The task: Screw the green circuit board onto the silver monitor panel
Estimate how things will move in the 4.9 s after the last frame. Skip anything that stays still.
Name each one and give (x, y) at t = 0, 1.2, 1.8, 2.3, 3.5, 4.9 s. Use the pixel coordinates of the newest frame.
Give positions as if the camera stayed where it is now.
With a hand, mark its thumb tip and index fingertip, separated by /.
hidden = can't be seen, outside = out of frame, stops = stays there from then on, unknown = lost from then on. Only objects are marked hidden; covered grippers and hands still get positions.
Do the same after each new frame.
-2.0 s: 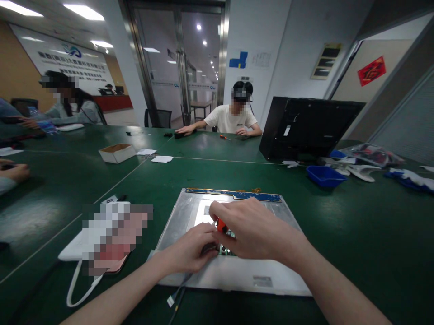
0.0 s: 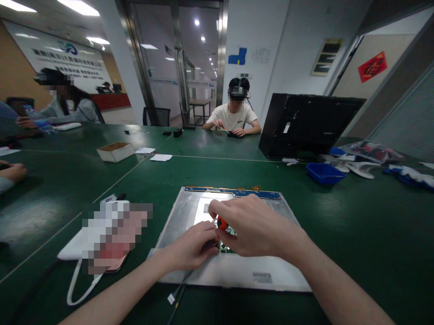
orange and black screwdriver: (222, 224) (226, 219) (223, 222) (222, 223) (265, 198) (264, 182)
right hand: (222, 230)/(218, 222) (221, 223)/(223, 218) (219, 227)/(221, 221) (220, 230)/(221, 224) (270, 197)/(266, 200) (276, 186)/(267, 189)

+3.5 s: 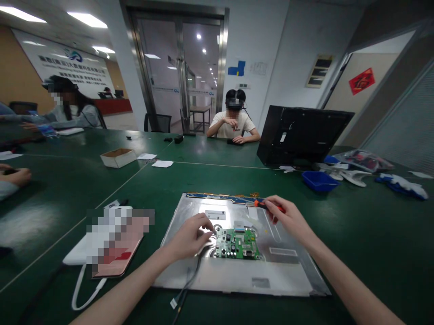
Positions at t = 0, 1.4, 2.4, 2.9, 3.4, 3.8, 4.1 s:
orange and black screwdriver: (262, 205) (262, 190) (259, 203) (266, 184) (263, 194) (256, 202) (256, 201)
left hand: (211, 233)/(212, 233) (247, 224)/(250, 222) (250, 227)/(251, 225) stops
right hand: (267, 204)/(264, 206) (272, 194)/(265, 196) (266, 204)/(261, 207) (268, 186)/(271, 179) (264, 194)/(262, 183) (258, 204)/(252, 197) (259, 203)/(252, 196)

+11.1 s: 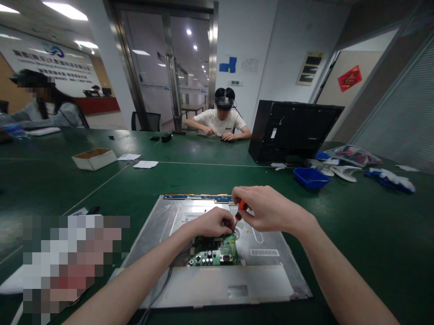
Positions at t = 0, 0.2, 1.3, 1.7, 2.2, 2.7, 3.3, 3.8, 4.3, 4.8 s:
right hand: (242, 212)/(238, 206) (234, 210)/(237, 203) (235, 211)/(238, 207) (236, 207)/(237, 202) stops

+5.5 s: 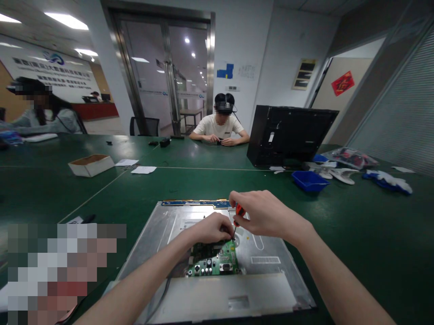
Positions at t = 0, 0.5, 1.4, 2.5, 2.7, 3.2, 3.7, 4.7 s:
right hand: (239, 215)/(236, 209) (238, 215)/(237, 209) (231, 213)/(239, 211) (236, 217)/(237, 210) (230, 215)/(238, 210) (233, 214)/(239, 210) (235, 214)/(237, 210) (238, 218)/(236, 210)

